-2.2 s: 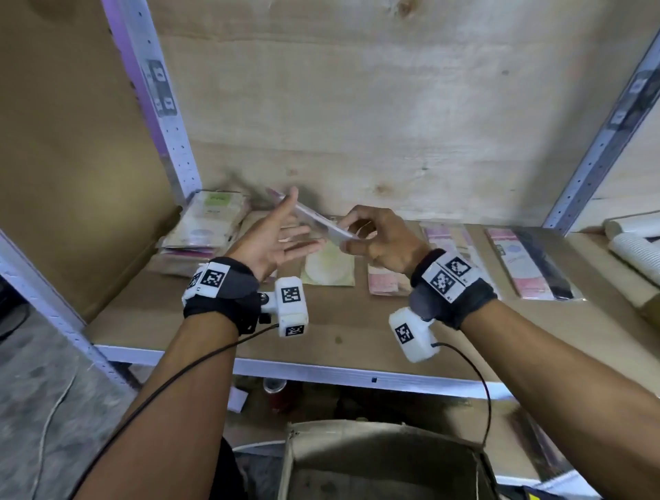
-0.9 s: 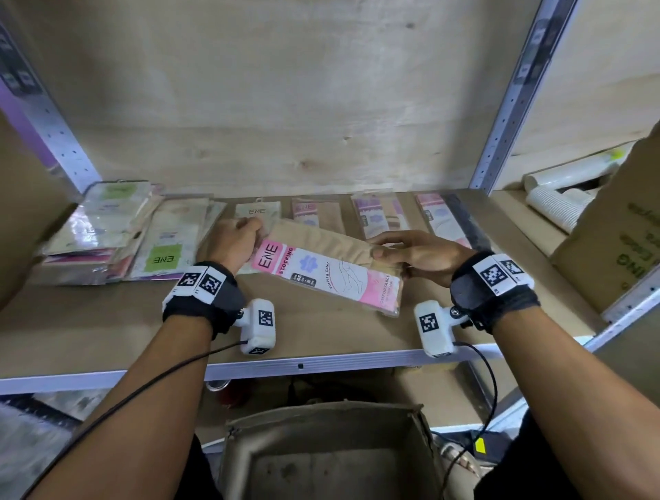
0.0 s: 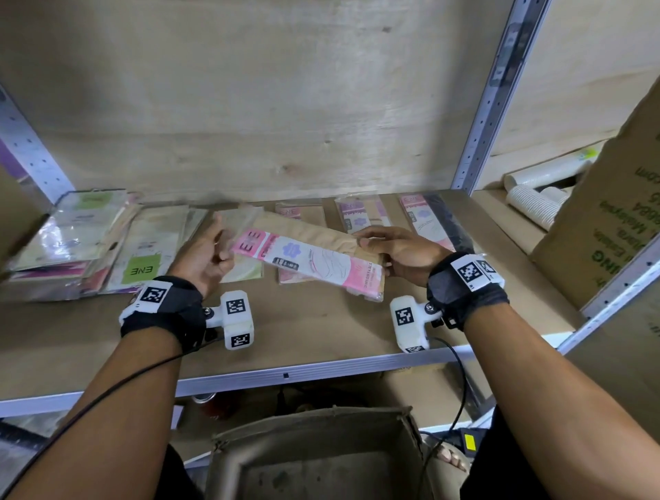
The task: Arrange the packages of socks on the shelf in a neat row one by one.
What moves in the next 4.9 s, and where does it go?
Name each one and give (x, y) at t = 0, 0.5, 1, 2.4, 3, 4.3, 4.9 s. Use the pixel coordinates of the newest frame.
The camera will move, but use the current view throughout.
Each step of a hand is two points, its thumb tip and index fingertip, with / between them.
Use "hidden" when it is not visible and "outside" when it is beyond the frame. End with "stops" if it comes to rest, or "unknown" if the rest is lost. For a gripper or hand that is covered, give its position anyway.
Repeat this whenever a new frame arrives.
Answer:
beige sock package with pink label: (307, 256) (316, 224) (300, 230) (299, 241) stops
green package of beige socks: (147, 246) (147, 246) (147, 246) (147, 246) (128, 249) (263, 185) (268, 231)
left hand: (219, 215)/(231, 229) (304, 241)/(305, 248) (294, 261)/(286, 251) (200, 232)/(196, 228) (99, 236)/(101, 236) (257, 186)/(249, 181) (248, 206)/(243, 206)
right hand: (360, 243)/(353, 245) (343, 240)/(347, 235) (327, 253)/(331, 242) (287, 229)/(282, 228) (150, 269)/(178, 261) (319, 191)/(316, 190) (297, 234)/(293, 235)

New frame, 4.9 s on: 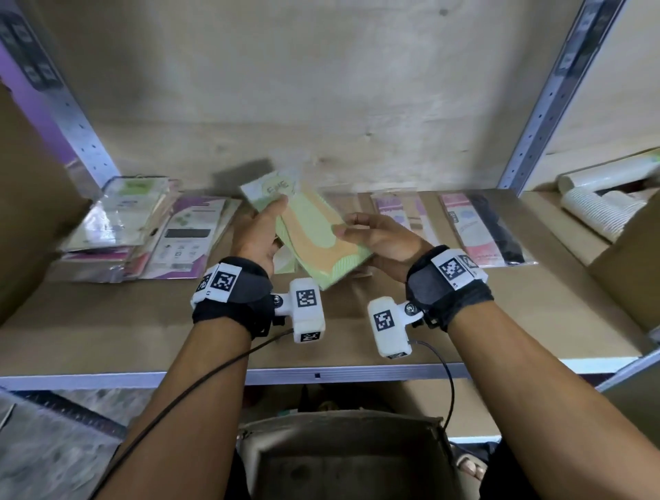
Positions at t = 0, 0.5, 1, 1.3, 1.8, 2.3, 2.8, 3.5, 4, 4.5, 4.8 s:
green package of beige socks: (307, 227) (327, 252) (327, 253) (332, 236) (321, 220) (317, 220) (277, 221) (262, 236) (264, 236) (276, 245) (276, 245)
left hand: (286, 200)/(280, 199) (263, 213)/(268, 218) (271, 207)/(287, 222) (260, 192)/(269, 206) (303, 223)/(301, 224) (292, 221)/(295, 221) (264, 239)/(253, 229) (251, 260)/(245, 253) (248, 248)/(236, 251) (162, 230)/(167, 232) (148, 227)/(155, 231)
right hand: (335, 231)/(331, 232) (362, 238)/(368, 239) (363, 239)/(356, 241) (375, 229)/(363, 231) (352, 235)/(353, 232) (345, 235)/(347, 234) (305, 252)/(312, 247) (281, 264)/(296, 247) (283, 251)/(296, 231) (208, 241)/(213, 235) (182, 253)/(210, 240)

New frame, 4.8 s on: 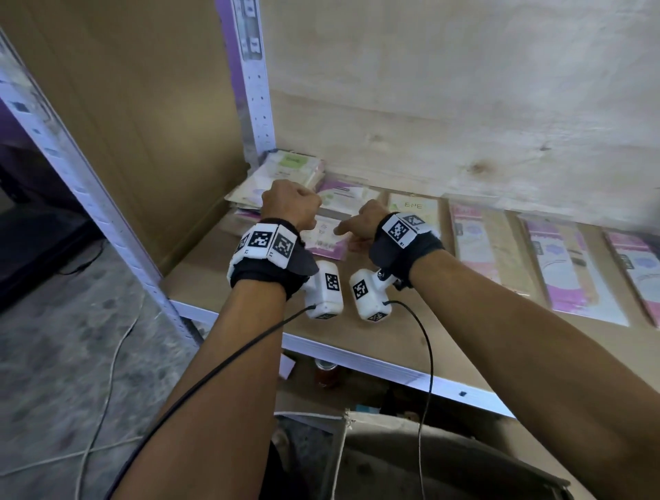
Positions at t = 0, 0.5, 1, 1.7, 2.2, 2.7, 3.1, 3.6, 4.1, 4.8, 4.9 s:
sock package with purple label: (332, 216) (334, 212) (384, 206) (458, 223) (504, 268) (516, 291) (527, 288) (536, 285) (570, 259) (581, 244) (579, 255)
left hand: (316, 201)/(320, 207) (311, 194)/(321, 197) (370, 152)/(362, 176) (434, 205)/(438, 200) (452, 209)/(449, 207) (463, 207)/(453, 232) (467, 208)/(461, 238) (471, 203)/(460, 237) (480, 173)/(493, 217) (576, 273)/(557, 256) (575, 280)/(548, 260)
right hand: (331, 232)/(352, 225) (339, 229)/(351, 230) (404, 209)/(403, 208) (512, 246)/(514, 229) (562, 279)/(548, 260) (580, 301)/(567, 296) (593, 298)/(578, 294) (608, 291)/(589, 286) (644, 275)/(636, 271) (619, 282)/(629, 270) (617, 287)/(622, 277)

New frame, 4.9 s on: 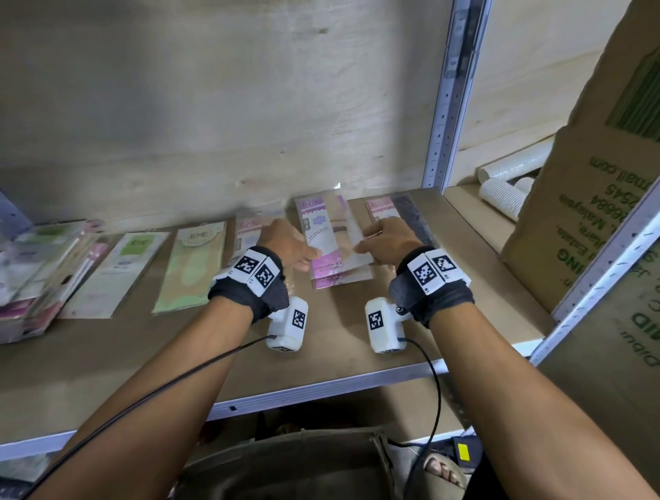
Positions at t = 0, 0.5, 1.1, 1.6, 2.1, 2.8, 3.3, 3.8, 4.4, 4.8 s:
green package of pink socks: (114, 274) (114, 274) (114, 274) (114, 274) (114, 274) (109, 277) (104, 268) (103, 245) (189, 256) (227, 264)
left hand: (323, 257)/(308, 246) (324, 266)/(309, 254) (324, 264)/(305, 250) (257, 245)/(253, 246) (88, 263)/(92, 266) outside outside (23, 219)/(71, 229) (143, 234)/(152, 229) (175, 231)/(187, 232)
right hand: (354, 250)/(361, 239) (360, 255)/(367, 249) (358, 256)/(363, 245) (331, 244)/(330, 238) (208, 263)/(213, 264) (108, 264)/(135, 257) (116, 270)/(118, 278) (112, 234)/(109, 236) (191, 258)/(207, 235) (258, 266)/(263, 271)

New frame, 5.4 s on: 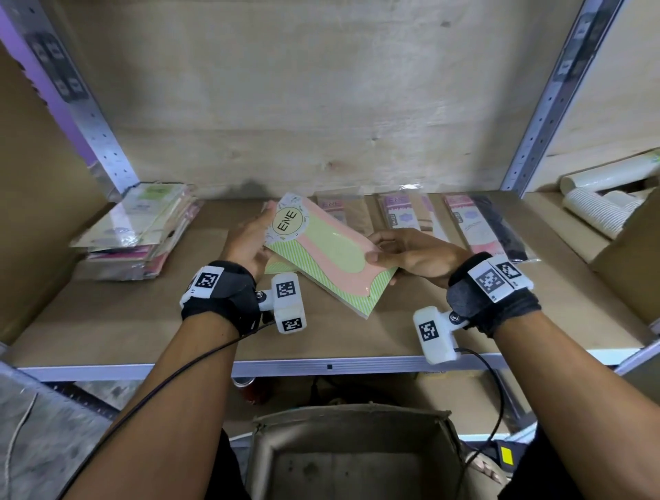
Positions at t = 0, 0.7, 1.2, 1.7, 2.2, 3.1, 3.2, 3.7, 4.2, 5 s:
green package of pink socks: (330, 255) (340, 235) (307, 208) (273, 220) (272, 231) (268, 237) stops
green package of grey socks: (136, 214) (136, 214) (136, 214) (136, 214) (136, 214) (136, 214) (136, 214) (133, 215) (141, 215) (231, 206)
left hand: (276, 204)/(287, 216) (323, 254)/(323, 250) (283, 227)/(284, 224) (263, 247)/(260, 232) (265, 256)/(261, 249) (215, 208)/(210, 206) (177, 192)/(180, 197) (99, 215)/(101, 229) (99, 231)/(112, 231) (210, 185)/(218, 190)
right hand: (368, 257)/(363, 256) (357, 250)/(363, 249) (334, 241)/(338, 236) (289, 244)/(307, 227) (290, 250)/(308, 236) (268, 222)/(279, 207) (244, 212)/(248, 204) (148, 210)/(159, 212) (153, 232)/(166, 225) (268, 247)/(258, 221)

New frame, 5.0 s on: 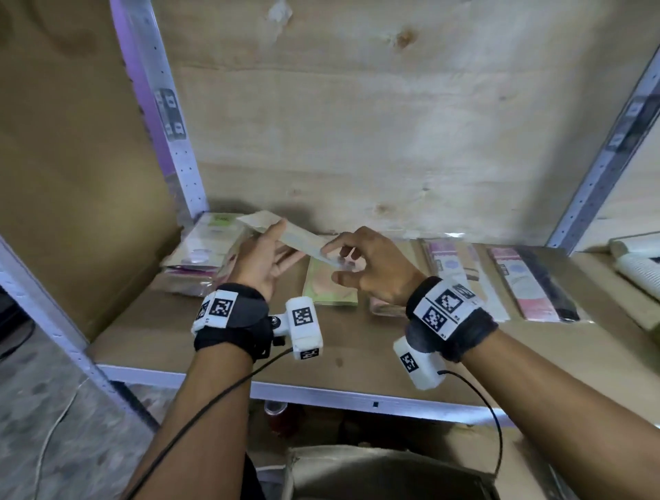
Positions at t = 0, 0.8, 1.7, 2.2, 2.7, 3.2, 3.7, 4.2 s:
green package of grey socks: (297, 239) (372, 282) (384, 273) (351, 246) (328, 257) (330, 265) stops
left hand: (285, 219)/(288, 224) (332, 238)/(333, 241) (376, 287)/(371, 288) (337, 270)/(330, 268) (312, 283)/(305, 274) (314, 288)/(304, 285) (315, 291)/(308, 282) (280, 248)/(270, 244)
right hand: (332, 280)/(325, 255) (417, 295)/(414, 284) (412, 288)/(420, 282) (368, 276)/(380, 273) (337, 279)/(354, 271) (342, 287)/(358, 275) (336, 290)/(354, 269) (330, 277)/(343, 265)

